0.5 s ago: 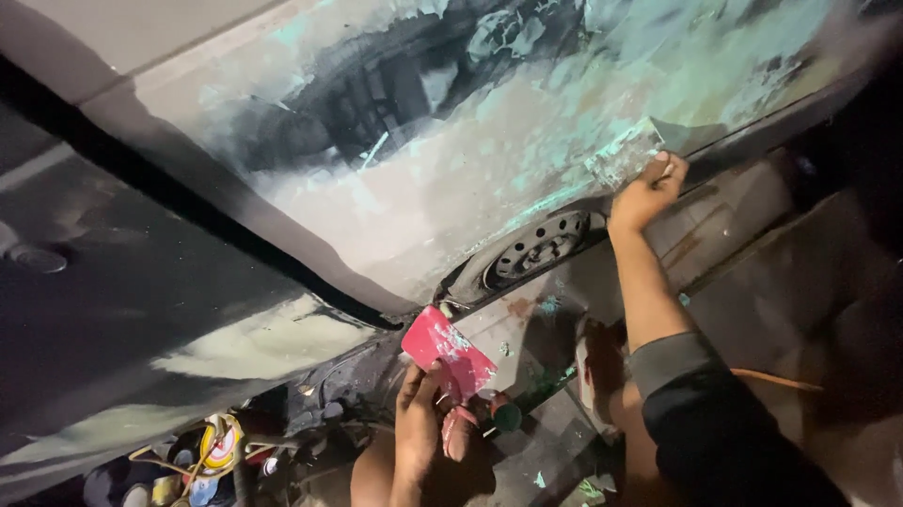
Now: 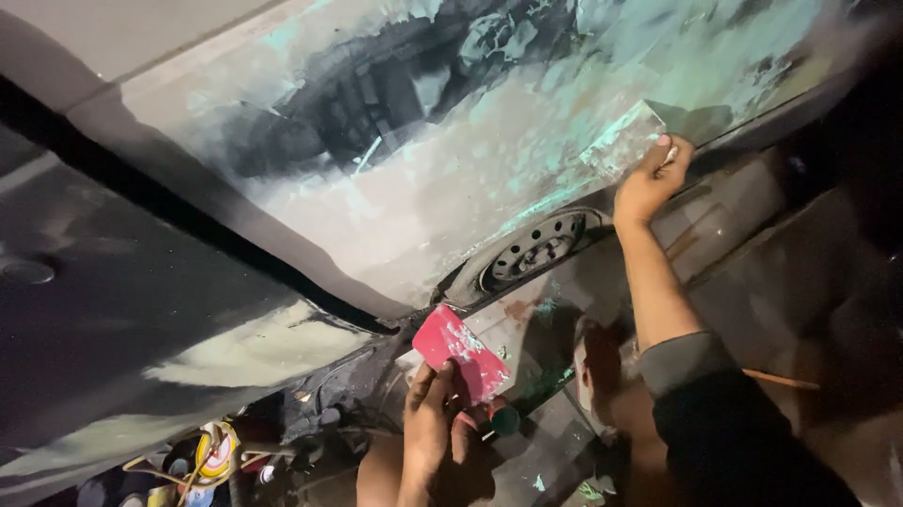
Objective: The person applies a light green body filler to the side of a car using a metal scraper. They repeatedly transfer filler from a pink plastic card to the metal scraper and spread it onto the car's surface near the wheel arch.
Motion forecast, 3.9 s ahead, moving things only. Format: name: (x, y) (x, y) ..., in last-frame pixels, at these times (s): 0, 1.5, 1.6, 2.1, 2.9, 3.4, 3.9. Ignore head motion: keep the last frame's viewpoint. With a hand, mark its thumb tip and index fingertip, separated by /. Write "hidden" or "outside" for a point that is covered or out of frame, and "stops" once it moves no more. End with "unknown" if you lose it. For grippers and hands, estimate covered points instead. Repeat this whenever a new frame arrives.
metal scraper: (625, 142) (601, 89) (601, 84) (532, 73) (278, 281) (427, 56) (414, 50)
pink plastic card: (460, 353) (462, 358) (464, 357) (474, 353) (465, 343) (483, 340) (484, 340)
left hand: (448, 366)/(455, 362) (449, 366)/(460, 360) (452, 368)/(464, 365) (464, 359)/(460, 373) (455, 352)/(456, 365) (472, 350)/(475, 353) (474, 352)/(480, 343)
right hand: (668, 141)/(656, 148) (649, 78)/(641, 79) (650, 75)/(642, 76) (566, 60)/(566, 44) (295, 260)/(293, 258) outside outside

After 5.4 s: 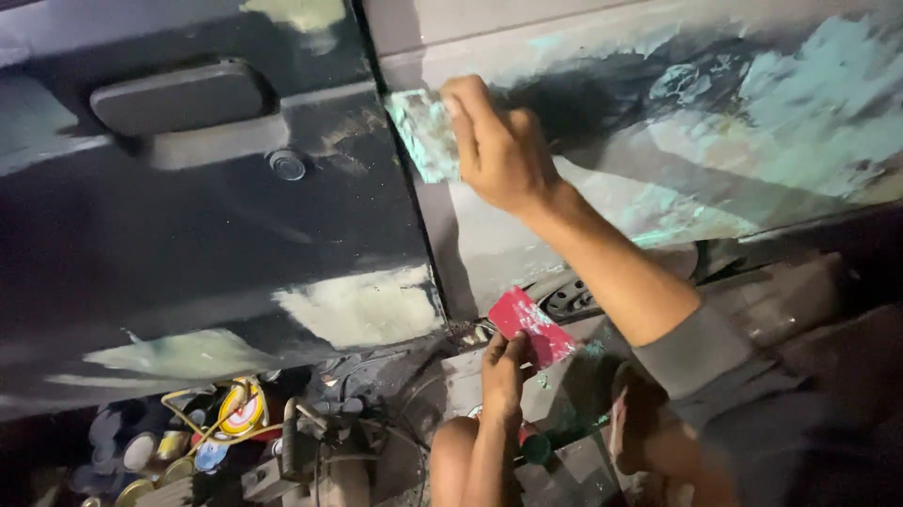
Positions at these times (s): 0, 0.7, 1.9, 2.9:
metal scraper: (426, 134) (768, 180) (638, 298) (633, 319)
pink plastic card: (532, 327) (509, 332) (555, 318) (583, 315)
left hand: (521, 335)/(523, 339) (498, 343)/(501, 346) (549, 337)/(551, 333) (579, 327)/(564, 361)
right hand: (466, 106)/(453, 107) (836, 186)/(812, 188) (670, 325)/(683, 297) (661, 350)/(659, 320)

